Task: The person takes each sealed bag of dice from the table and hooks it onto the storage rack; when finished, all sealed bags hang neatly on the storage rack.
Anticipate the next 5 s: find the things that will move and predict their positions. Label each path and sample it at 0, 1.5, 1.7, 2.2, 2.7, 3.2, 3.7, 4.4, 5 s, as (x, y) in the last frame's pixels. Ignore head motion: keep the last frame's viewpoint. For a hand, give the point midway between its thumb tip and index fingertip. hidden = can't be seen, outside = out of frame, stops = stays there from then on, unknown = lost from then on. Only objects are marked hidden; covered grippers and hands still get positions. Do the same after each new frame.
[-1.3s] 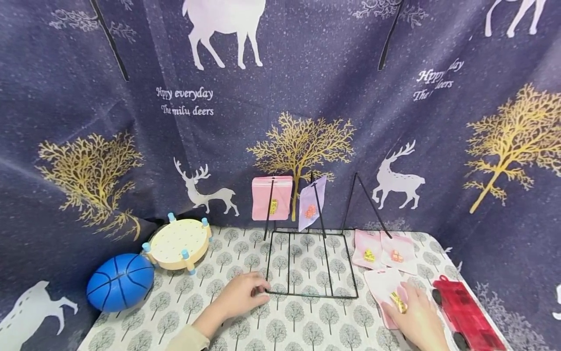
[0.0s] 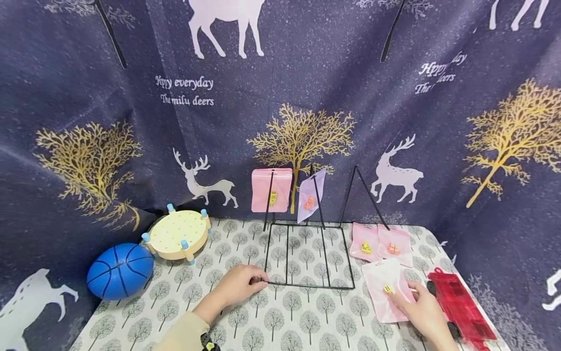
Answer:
pink bag of yellow dice: (388, 290) (363, 266) (359, 262) (351, 257) (338, 255) (331, 251) (326, 246) (324, 239) (319, 227)
right hand: (398, 290) (371, 269) (367, 267) (361, 263) (349, 261) (341, 258) (337, 254) (332, 249) (327, 234)

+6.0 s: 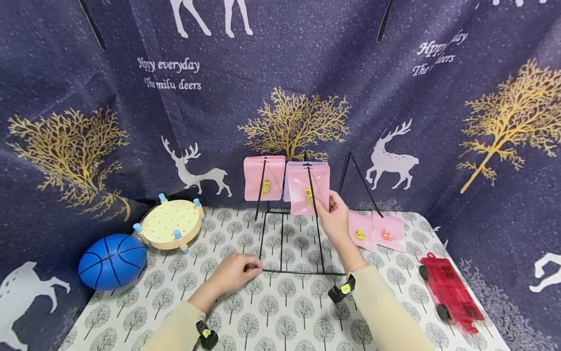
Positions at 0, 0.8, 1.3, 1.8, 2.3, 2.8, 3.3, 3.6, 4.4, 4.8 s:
right hand: (315, 196) (315, 188) (322, 193) (338, 203) (370, 212) (387, 222) (392, 229) (392, 232) (397, 231) (401, 230)

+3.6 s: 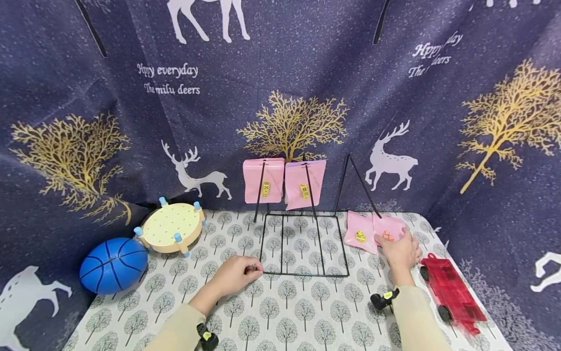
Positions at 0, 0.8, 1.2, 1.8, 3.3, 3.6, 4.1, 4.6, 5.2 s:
pink bag of orange dice: (390, 230) (391, 229) (391, 227) (392, 223) (400, 212) (404, 221) (410, 230) (396, 233) (382, 237)
right hand: (392, 233) (397, 232) (401, 231) (399, 229) (407, 223) (412, 233) (416, 245) unknown

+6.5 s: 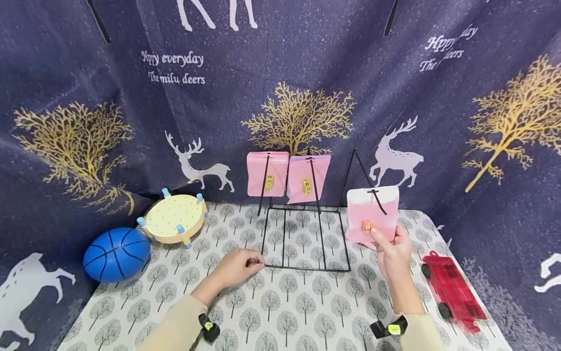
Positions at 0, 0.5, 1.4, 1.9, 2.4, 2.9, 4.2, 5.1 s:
pink bag of orange dice: (373, 214) (366, 198) (359, 178) (358, 177) (353, 176) stops
pink bag of yellow dice: (358, 242) (358, 242) (358, 242) (358, 242) (358, 242) (358, 242) (364, 225) (363, 227)
right hand: (377, 224) (370, 208) (361, 188) (363, 189) (372, 199) (378, 212) (371, 228) (373, 229)

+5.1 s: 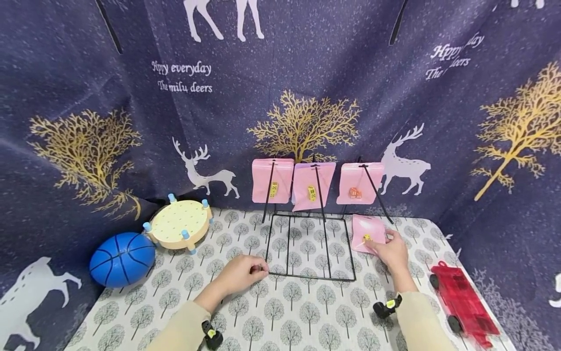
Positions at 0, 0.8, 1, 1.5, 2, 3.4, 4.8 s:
pink bag of yellow dice: (368, 234) (372, 235) (374, 234) (379, 235) (385, 233) (406, 241) (390, 238)
right hand: (379, 237) (383, 239) (384, 240) (389, 239) (397, 238) (421, 249) (401, 244)

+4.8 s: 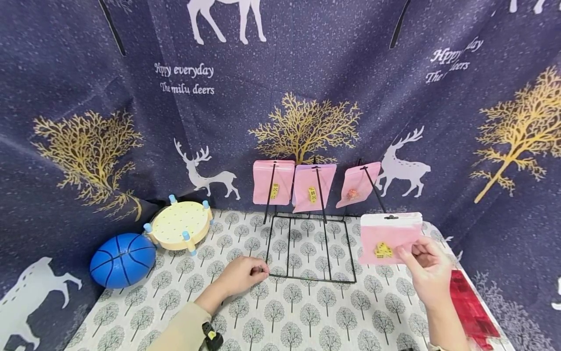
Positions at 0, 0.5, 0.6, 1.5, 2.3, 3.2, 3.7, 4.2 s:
pink bag of yellow dice: (391, 239) (389, 242) (389, 243) (386, 235) (375, 216) (364, 196) (362, 190) (362, 189)
right hand: (402, 246) (401, 249) (402, 249) (397, 242) (386, 222) (375, 201) stops

